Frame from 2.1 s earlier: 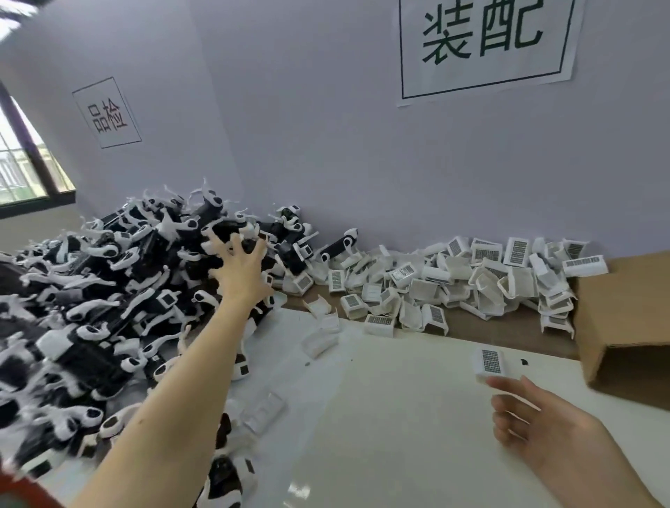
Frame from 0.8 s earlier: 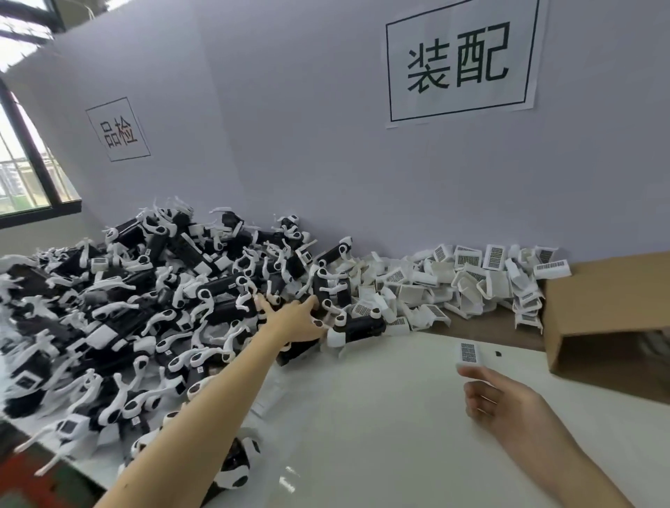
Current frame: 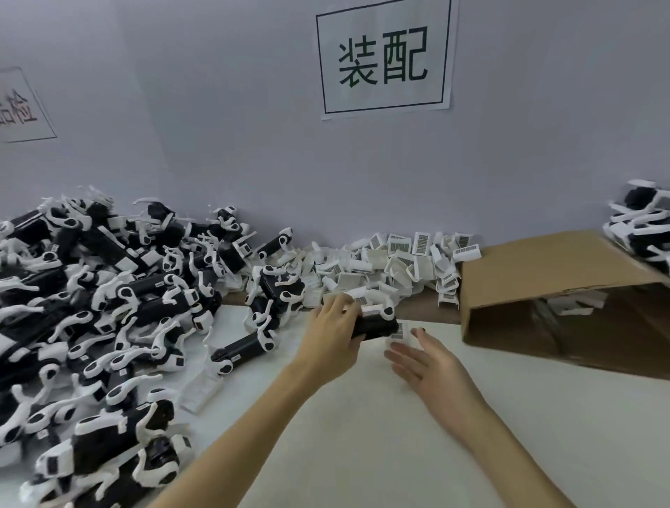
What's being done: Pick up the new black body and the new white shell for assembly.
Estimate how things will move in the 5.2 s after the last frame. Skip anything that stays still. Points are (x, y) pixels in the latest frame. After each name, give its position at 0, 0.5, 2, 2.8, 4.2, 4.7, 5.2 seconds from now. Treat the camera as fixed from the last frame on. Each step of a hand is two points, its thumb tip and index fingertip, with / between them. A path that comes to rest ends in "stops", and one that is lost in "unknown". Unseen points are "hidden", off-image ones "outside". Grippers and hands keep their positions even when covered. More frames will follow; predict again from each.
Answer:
black robot dog body with white legs: (368, 324) (414, 337) (406, 342) (427, 370) (412, 340) (405, 344) (406, 330)
left hand: (361, 331)/(356, 315) (411, 352)/(379, 303) (376, 319)/(382, 322) (420, 349)/(437, 341) (416, 348)/(408, 335) (383, 323)/(389, 363) (402, 339)/(392, 325)
right hand: (414, 330)/(400, 330) (443, 322)/(429, 323) (428, 344)/(417, 322) (428, 336)/(406, 338) (436, 330)/(429, 317) (426, 328)/(416, 347) (432, 340)/(413, 334)

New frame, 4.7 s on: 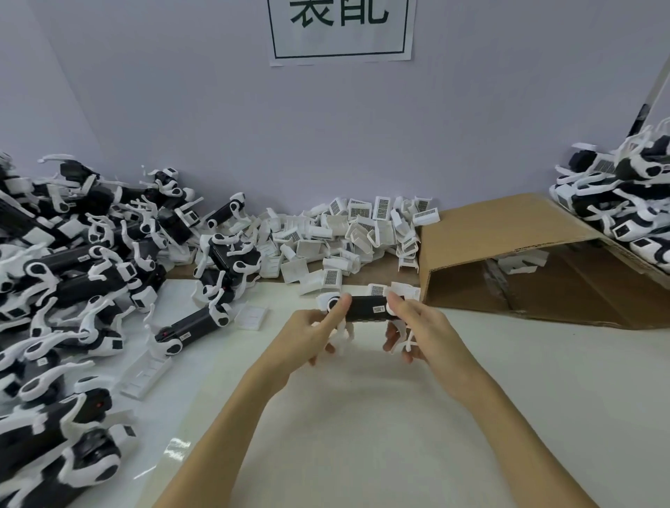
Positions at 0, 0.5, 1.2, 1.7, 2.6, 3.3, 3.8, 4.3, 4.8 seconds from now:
black robot dog body with white legs: (366, 309) (368, 295) (324, 294) (357, 305) (364, 316) (368, 315) (368, 307) (362, 298) (345, 321)
white shell with grille pattern: (405, 291) (405, 291) (398, 305) (403, 317) (371, 308) (376, 308) (378, 304) (367, 297) (355, 324)
left hand: (345, 288)/(351, 329) (364, 304)/(354, 290) (307, 280)/(310, 294) (363, 312)/(342, 270) (352, 295)/(346, 263) (364, 298)/(352, 265) (368, 297)/(356, 261) (333, 288)/(333, 276) (358, 297)/(352, 289)
right hand: (388, 291)/(378, 312) (394, 303)/(375, 299) (392, 319)/(400, 292) (406, 299)/(401, 308) (351, 329)/(364, 286) (357, 328)/(375, 295) (361, 319)/(369, 282) (380, 309)/(385, 302) (367, 326)/(360, 308)

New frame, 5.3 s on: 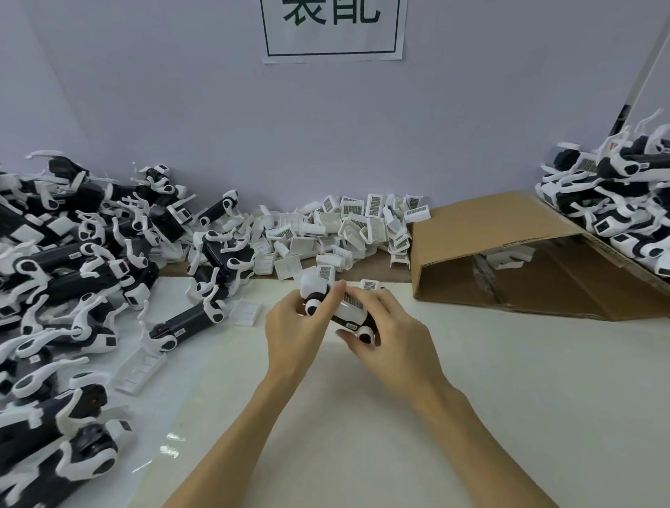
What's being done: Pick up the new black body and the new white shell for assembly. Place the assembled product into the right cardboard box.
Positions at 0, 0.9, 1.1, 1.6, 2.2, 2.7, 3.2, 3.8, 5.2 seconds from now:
black robot dog body with white legs: (339, 308) (547, 104) outside hidden hidden hidden hidden hidden hidden
black robot dog body with white legs: (186, 324) (186, 324) (186, 324) (172, 333) (337, 299) (357, 304) (358, 299) (376, 298) (371, 313)
left hand: (337, 282)/(332, 308) (292, 268)/(320, 282) (313, 277)/(332, 300) (244, 299)/(210, 287) (350, 317)/(338, 281) (371, 330)/(348, 277) (338, 289)/(336, 301) (331, 338)/(350, 279) (369, 326)/(357, 273)
right hand: (338, 332)/(345, 285) (531, 124)/(510, 141) (471, 163)/(470, 161) (369, 313)/(353, 317) (349, 320)/(359, 283) (361, 304)/(372, 288) (386, 287)/(371, 288) (408, 279)/(392, 285) (360, 337)/(352, 300)

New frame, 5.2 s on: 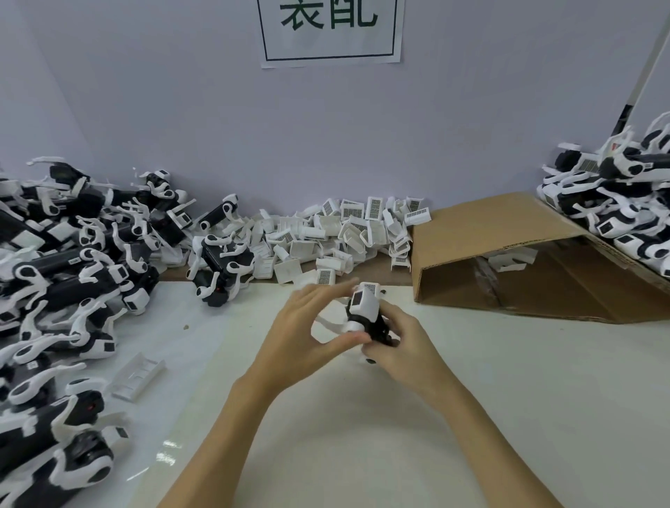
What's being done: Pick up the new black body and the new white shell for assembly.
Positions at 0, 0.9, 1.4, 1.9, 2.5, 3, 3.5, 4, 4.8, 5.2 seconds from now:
black robot dog body with white legs: (368, 317) (360, 301) (345, 305) (322, 298) (305, 296) (315, 298) (357, 315) (359, 319) (357, 322) (359, 325)
white shell with grille pattern: (368, 291) (368, 291) (368, 291) (368, 291) (380, 310) (401, 310) (421, 294) (369, 312) (364, 312) (364, 315)
left hand: (368, 331)/(355, 277) (359, 309)/(341, 276) (304, 275)/(331, 292) (318, 281)/(307, 288) (301, 279)/(290, 290) (311, 280)/(301, 291) (331, 290)/(339, 300) (348, 302)/(350, 301) (344, 295)/(349, 314) (335, 287)/(349, 315)
right hand: (359, 342)/(350, 304) (378, 330)/(362, 294) (375, 310)/(365, 300) (368, 293)/(353, 287) (369, 313)/(370, 294) (406, 296)/(401, 284) (397, 297)/(427, 272) (366, 320)/(358, 286) (357, 339)/(362, 296) (356, 342)/(364, 297)

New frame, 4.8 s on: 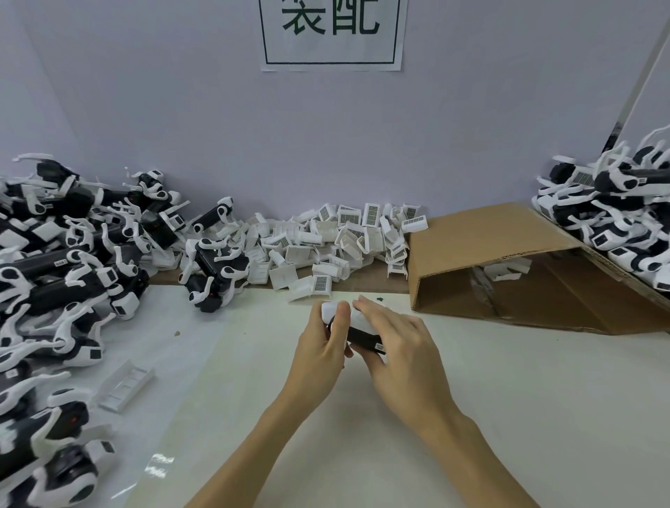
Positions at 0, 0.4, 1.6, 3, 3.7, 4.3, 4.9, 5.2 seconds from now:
left hand: (345, 303)/(347, 322) (335, 295)/(348, 324) (348, 302)/(352, 328) (364, 344)/(357, 316) (349, 317)/(347, 307) (357, 319)/(344, 318) (361, 331)/(347, 311) (350, 309)/(341, 309)
right hand: (355, 348)/(361, 305) (355, 352)/(363, 305) (356, 351)/(361, 316) (368, 347)/(361, 325) (360, 337)/(370, 299) (356, 347)/(361, 301) (368, 341)/(368, 313) (362, 341)/(367, 304)

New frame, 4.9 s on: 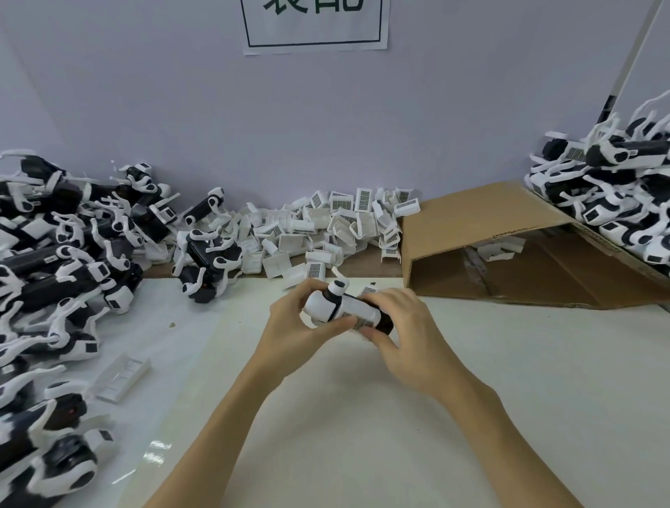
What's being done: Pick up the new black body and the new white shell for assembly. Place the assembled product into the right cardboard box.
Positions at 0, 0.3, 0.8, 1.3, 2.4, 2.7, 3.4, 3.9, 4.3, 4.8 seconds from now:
black robot dog body with white legs: (215, 252) (215, 252) (215, 252) (215, 252) (215, 252) (215, 252) (222, 250) (318, 262) (358, 307) (353, 295)
white shell with grille pattern: (359, 311) (355, 305) (365, 296) (364, 296) hidden hidden hidden hidden hidden hidden
left hand: (352, 314)/(338, 295) (339, 293)/(332, 294) (353, 297)/(332, 298) (333, 274)/(331, 297) (311, 301)/(310, 313) (257, 287)/(224, 266) (239, 239)/(215, 249) (316, 274)/(297, 253) (354, 320)/(359, 290) (331, 284)/(330, 282)
right hand: (359, 324)/(359, 296) (353, 325)/(358, 288) (364, 322)/(367, 292) (366, 319)/(364, 291) (350, 308)/(334, 312) (349, 311)/(333, 320) (356, 311)/(340, 316) (382, 278)/(367, 281) (372, 278)/(366, 293) (377, 280)/(369, 290)

